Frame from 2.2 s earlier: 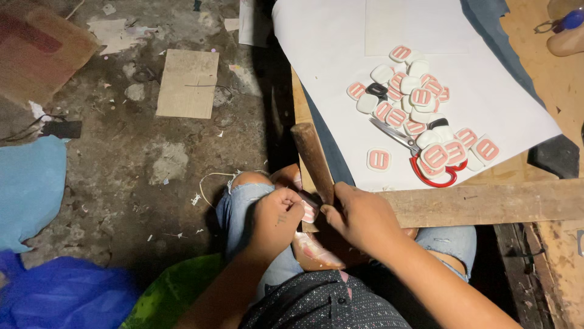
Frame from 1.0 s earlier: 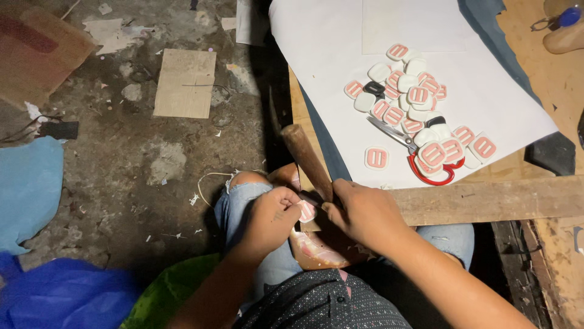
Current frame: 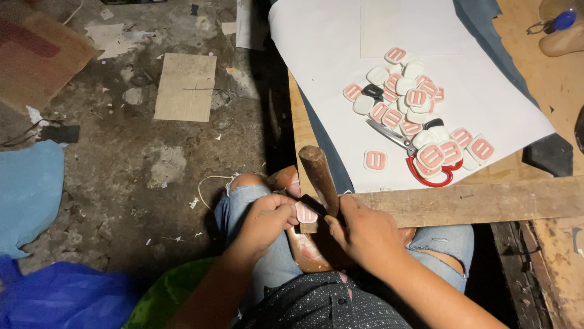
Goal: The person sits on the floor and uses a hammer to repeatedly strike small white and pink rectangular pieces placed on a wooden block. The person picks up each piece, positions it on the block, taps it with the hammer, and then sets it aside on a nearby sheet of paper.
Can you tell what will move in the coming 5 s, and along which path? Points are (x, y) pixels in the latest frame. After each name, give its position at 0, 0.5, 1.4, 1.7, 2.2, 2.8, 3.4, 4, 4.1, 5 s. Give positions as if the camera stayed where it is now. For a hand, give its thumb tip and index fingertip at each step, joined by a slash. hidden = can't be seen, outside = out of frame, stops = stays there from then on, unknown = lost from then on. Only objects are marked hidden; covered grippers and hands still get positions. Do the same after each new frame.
wooden-handled hammer: (322, 184) (317, 172) (314, 173) (319, 185) (312, 165) (308, 171) (307, 182) (297, 189) (292, 182) (450, 252)
white and pink rounded piece: (306, 212) (304, 214) (305, 214) (303, 214) (303, 213) (303, 214) (306, 215) (303, 216) (302, 214) (388, 208)
left hand: (292, 209)/(298, 207) (299, 209)/(302, 209) (298, 208)/(300, 208) (294, 207)/(299, 206) (300, 208)/(302, 206) (298, 210)/(302, 209) (297, 209)/(298, 210) (301, 215)/(301, 209) (302, 215)/(299, 213) (383, 208)/(383, 199)
right hand: (329, 221)/(343, 210) (323, 215)/(339, 205) (322, 213)/(339, 203) (325, 220)/(341, 210) (323, 206)/(338, 198) (320, 209)/(334, 200) (325, 215)/(339, 206) (325, 218)/(335, 204) (320, 213)/(330, 200) (466, 260)/(455, 232)

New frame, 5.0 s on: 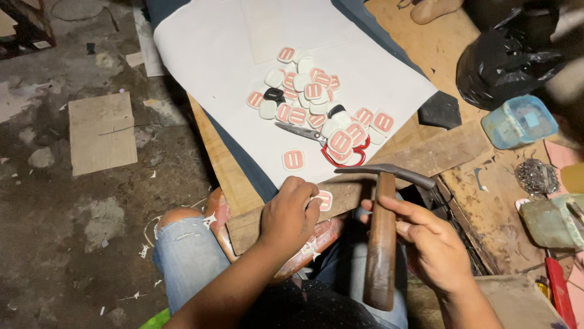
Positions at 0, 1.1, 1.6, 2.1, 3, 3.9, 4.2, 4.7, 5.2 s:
wooden-handled hammer: (382, 224) (355, 222) (362, 226) (376, 228) (361, 239) (362, 164) (362, 167) (362, 166) (364, 175)
white and pink rounded piece: (322, 200) (321, 202) (319, 200) (320, 201) (321, 201) (288, 116) (294, 97) stops
white and pink rounded piece: (293, 160) (293, 160) (293, 160) (293, 160) (293, 160) (293, 160) (293, 160) (291, 163) (239, 190)
left hand: (317, 202)/(315, 192) (317, 217)/(313, 214) (321, 217)/(316, 203) (323, 216)/(319, 190) (317, 215)/(318, 194) (289, 122)/(285, 118) (299, 138)/(295, 131) (288, 180)/(285, 158) (247, 191)/(243, 179)
right hand: (396, 227)/(382, 204) (348, 226)/(338, 212) (355, 234)/(341, 225) (370, 232)/(361, 209) (348, 244)/(346, 221) (360, 175)/(376, 168) (359, 176)/(374, 169) (358, 175)/(374, 167) (354, 192)/(369, 180)

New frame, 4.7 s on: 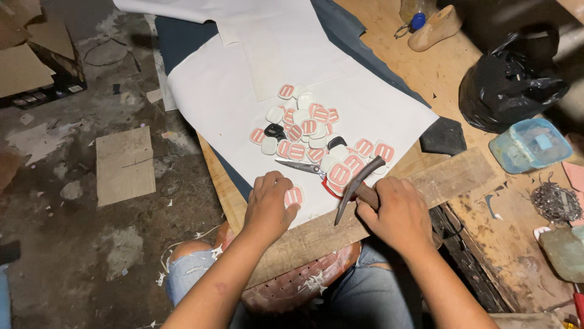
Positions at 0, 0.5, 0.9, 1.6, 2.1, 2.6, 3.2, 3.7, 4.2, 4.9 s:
wooden-handled hammer: (367, 194) (370, 203) (354, 255) (280, 198) (234, 208) (237, 213) (255, 218) (248, 206) (249, 207) (252, 214)
white and pink rounded piece: (293, 196) (243, 225) (238, 260) (252, 258) stops
left hand: (294, 209)/(290, 187) (254, 223)/(250, 210) (245, 253)/(245, 245) (256, 251)/(260, 244) (252, 251)/(253, 249) (253, 249)/(254, 247) (250, 251)/(251, 249) stops
right hand: (363, 204)/(380, 195) (360, 220)/(376, 207) (356, 244)/(346, 240) (284, 234)/(298, 219) (258, 242)/(268, 226) (262, 246)/(273, 229) (265, 253)/(282, 237) (266, 246)/(279, 229) (267, 247)/(282, 231) (269, 252)/(281, 235)

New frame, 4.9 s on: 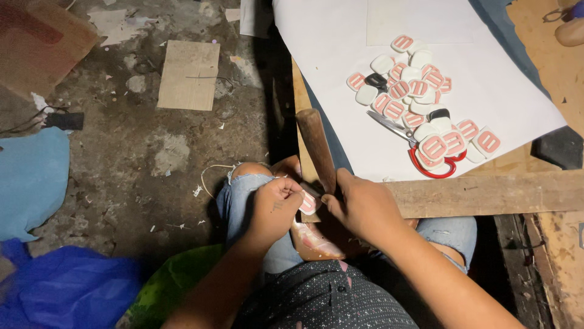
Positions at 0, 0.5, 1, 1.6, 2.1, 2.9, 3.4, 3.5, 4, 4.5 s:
wooden-handled hammer: (320, 159) (314, 165) (314, 174) (322, 157) (324, 152) (313, 167) (306, 170) (312, 161) (315, 159) (319, 153)

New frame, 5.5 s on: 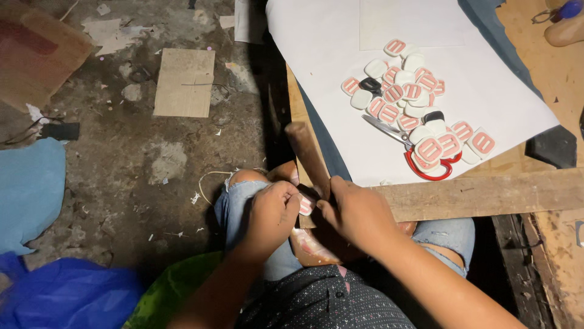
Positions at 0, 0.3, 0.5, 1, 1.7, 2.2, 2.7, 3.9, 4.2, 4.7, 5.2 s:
wooden-handled hammer: (314, 166) (318, 159) (304, 157) (306, 161) (317, 163) (325, 176) (329, 164) (311, 162) (315, 169) (312, 172) (303, 171)

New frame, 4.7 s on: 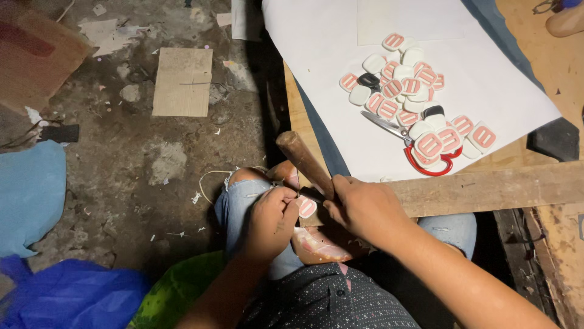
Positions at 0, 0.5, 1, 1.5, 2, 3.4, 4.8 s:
wooden-handled hammer: (311, 170) (303, 169) (313, 171) (484, 215) (456, 255) (421, 231) (443, 251)
white and pink rounded piece: (306, 207) (306, 207) (308, 209) (337, 200) (385, 199) (384, 200) (380, 205)
left hand: (297, 204)/(296, 199) (300, 206)/(302, 203) (296, 206)/(297, 204) (327, 201)/(324, 196) (382, 208)/(380, 196) (386, 219)/(375, 207) (388, 222)/(381, 196)
right hand: (328, 204)/(343, 192) (327, 202)/(338, 189) (331, 205)/(343, 190) (427, 207)/(435, 186) (442, 251)/(457, 226) (407, 235)/(399, 232) (426, 246)/(438, 219)

